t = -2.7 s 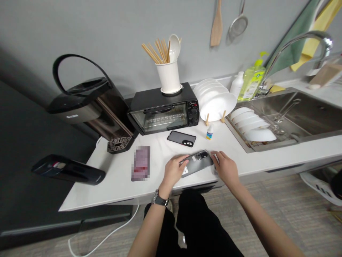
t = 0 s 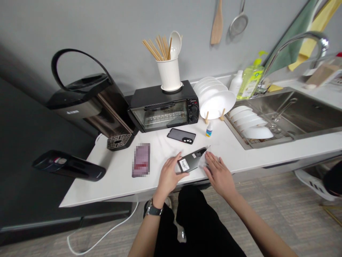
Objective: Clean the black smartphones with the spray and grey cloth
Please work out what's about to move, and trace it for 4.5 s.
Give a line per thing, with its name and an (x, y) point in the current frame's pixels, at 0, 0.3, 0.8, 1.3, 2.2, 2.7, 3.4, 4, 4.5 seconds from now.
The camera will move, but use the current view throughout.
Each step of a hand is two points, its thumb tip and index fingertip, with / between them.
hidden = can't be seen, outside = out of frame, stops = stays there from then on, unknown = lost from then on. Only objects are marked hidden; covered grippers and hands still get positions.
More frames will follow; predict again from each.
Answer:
grey cloth: (205, 159) (198, 155) (190, 164) (202, 153) (201, 160) (184, 159) (204, 152) (185, 165) (201, 153)
right hand: (204, 169)/(204, 154) (195, 164)/(195, 152) (190, 179)/(186, 166) (202, 160)/(202, 148) (202, 169)/(200, 156) (180, 168)/(182, 153) (200, 162)/(202, 148) (179, 184)/(179, 166) (196, 161)/(199, 147)

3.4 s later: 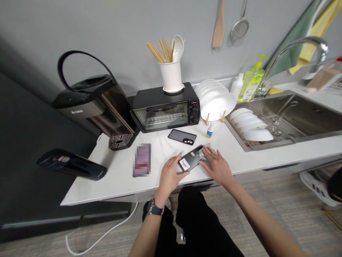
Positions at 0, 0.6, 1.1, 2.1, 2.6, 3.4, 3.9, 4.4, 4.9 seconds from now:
grey cloth: (204, 153) (185, 165) (202, 154) (206, 153) (185, 165) (192, 156) (201, 162) (192, 157) (205, 160)
left hand: (187, 172)/(182, 153) (182, 172)/(182, 153) (188, 172)/(183, 153) (188, 173)/(184, 153) (180, 171)/(183, 154) (185, 170)/(184, 153) (188, 172)/(184, 153) (183, 169)/(184, 153) (188, 172)/(184, 153)
right hand: (201, 163)/(202, 149) (179, 184)/(179, 166) (197, 162)/(200, 148) (202, 159)/(204, 147) (180, 177)/(180, 162) (183, 165)/(187, 152) (199, 172)/(196, 159) (182, 164)/(185, 152) (200, 168)/(198, 156)

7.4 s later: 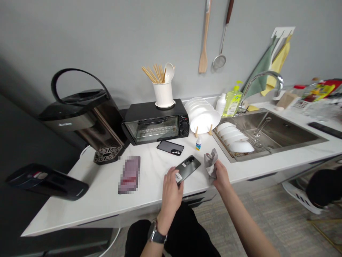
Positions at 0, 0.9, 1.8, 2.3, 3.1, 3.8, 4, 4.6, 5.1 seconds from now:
black smartphone with white sticker: (187, 168) (184, 170) (181, 174) (188, 168) (187, 169) (181, 174) (185, 169) (181, 174) (178, 177)
grey cloth: (211, 162) (202, 160) (191, 164) (173, 185) (167, 185) (187, 167) (176, 178) (189, 166) (179, 173)
left hand: (179, 181)/(179, 170) (177, 180)/(177, 174) (179, 178)/(181, 179) (174, 184)/(179, 186) (173, 184)/(178, 183) (179, 179)/(181, 175) (176, 181)/(179, 181) (179, 178)/(180, 177) (178, 179)/(180, 177)
right hand: (212, 157)/(207, 157) (203, 157)/(199, 156) (195, 158)/(191, 161) (172, 182)/(170, 178) (170, 184)/(163, 180) (192, 163)/(188, 158) (178, 174)/(174, 171) (191, 161)/(191, 165) (183, 167)/(180, 162)

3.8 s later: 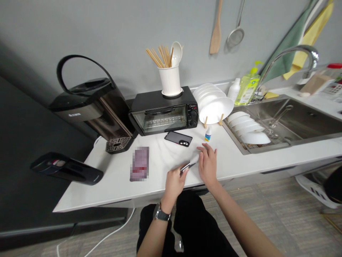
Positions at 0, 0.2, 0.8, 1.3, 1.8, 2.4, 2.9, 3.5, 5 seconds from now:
black smartphone with white sticker: (190, 164) (194, 159) (189, 164) (186, 167) (191, 160) (196, 157) (189, 165) (194, 157) (191, 162)
grey cloth: (196, 158) (185, 168) (198, 157) (187, 163) (188, 165) (179, 169) (193, 157) (174, 173) (202, 153)
left hand: (188, 169)/(189, 165) (184, 170)/(188, 171) (187, 168)/(188, 167) (187, 168)/(188, 167) (186, 170)/(187, 170) (183, 171)/(187, 172) (188, 168)/(187, 169) (182, 172)/(186, 173) (188, 168)/(188, 168)
right hand: (201, 153)/(196, 149) (187, 164)/(182, 161) (200, 151)/(199, 155) (192, 158)/(189, 152) (188, 159)/(191, 161) (182, 167)/(178, 165) (194, 151)/(196, 156) (179, 170)/(176, 168) (204, 146)/(201, 150)

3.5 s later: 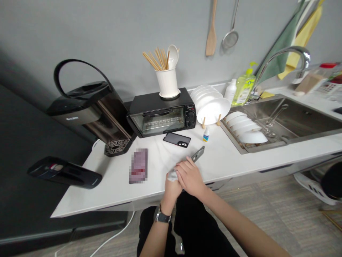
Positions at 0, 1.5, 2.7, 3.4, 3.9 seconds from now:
grey cloth: (173, 174) (201, 153) (170, 174) (201, 155) (204, 150)
left hand: (181, 173)/(186, 174) (187, 169)/(188, 169) (181, 172)/(184, 175) (188, 163)/(189, 164) (193, 160)/(191, 155)
right hand: (178, 171)/(175, 170) (202, 147)/(200, 150) (172, 176)/(168, 174) (201, 150)/(201, 157) (209, 145)/(208, 153)

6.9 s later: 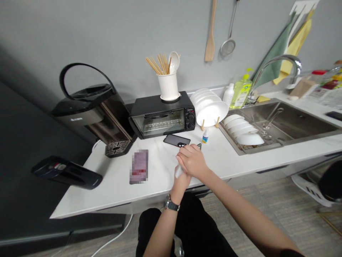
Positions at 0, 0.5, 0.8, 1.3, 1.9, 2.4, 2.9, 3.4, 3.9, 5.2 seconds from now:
black smartphone with white sticker: (194, 150) (192, 161) (195, 151) (192, 161) (191, 162) (190, 162) (193, 161) (196, 151) (193, 161) (196, 152)
grey cloth: (179, 170) (191, 152) (176, 167) (192, 154) (181, 165) (185, 159) (189, 153) (181, 169) (192, 152) (182, 170)
right hand: (176, 157)/(179, 160) (199, 137)/(194, 149) (176, 154)/(181, 160) (197, 138)/(194, 150) (178, 153)/(183, 156) (188, 145)/(189, 151) (192, 139)/(193, 150) (177, 155)/(182, 160) (197, 136)/(193, 150) (178, 156)/(182, 159)

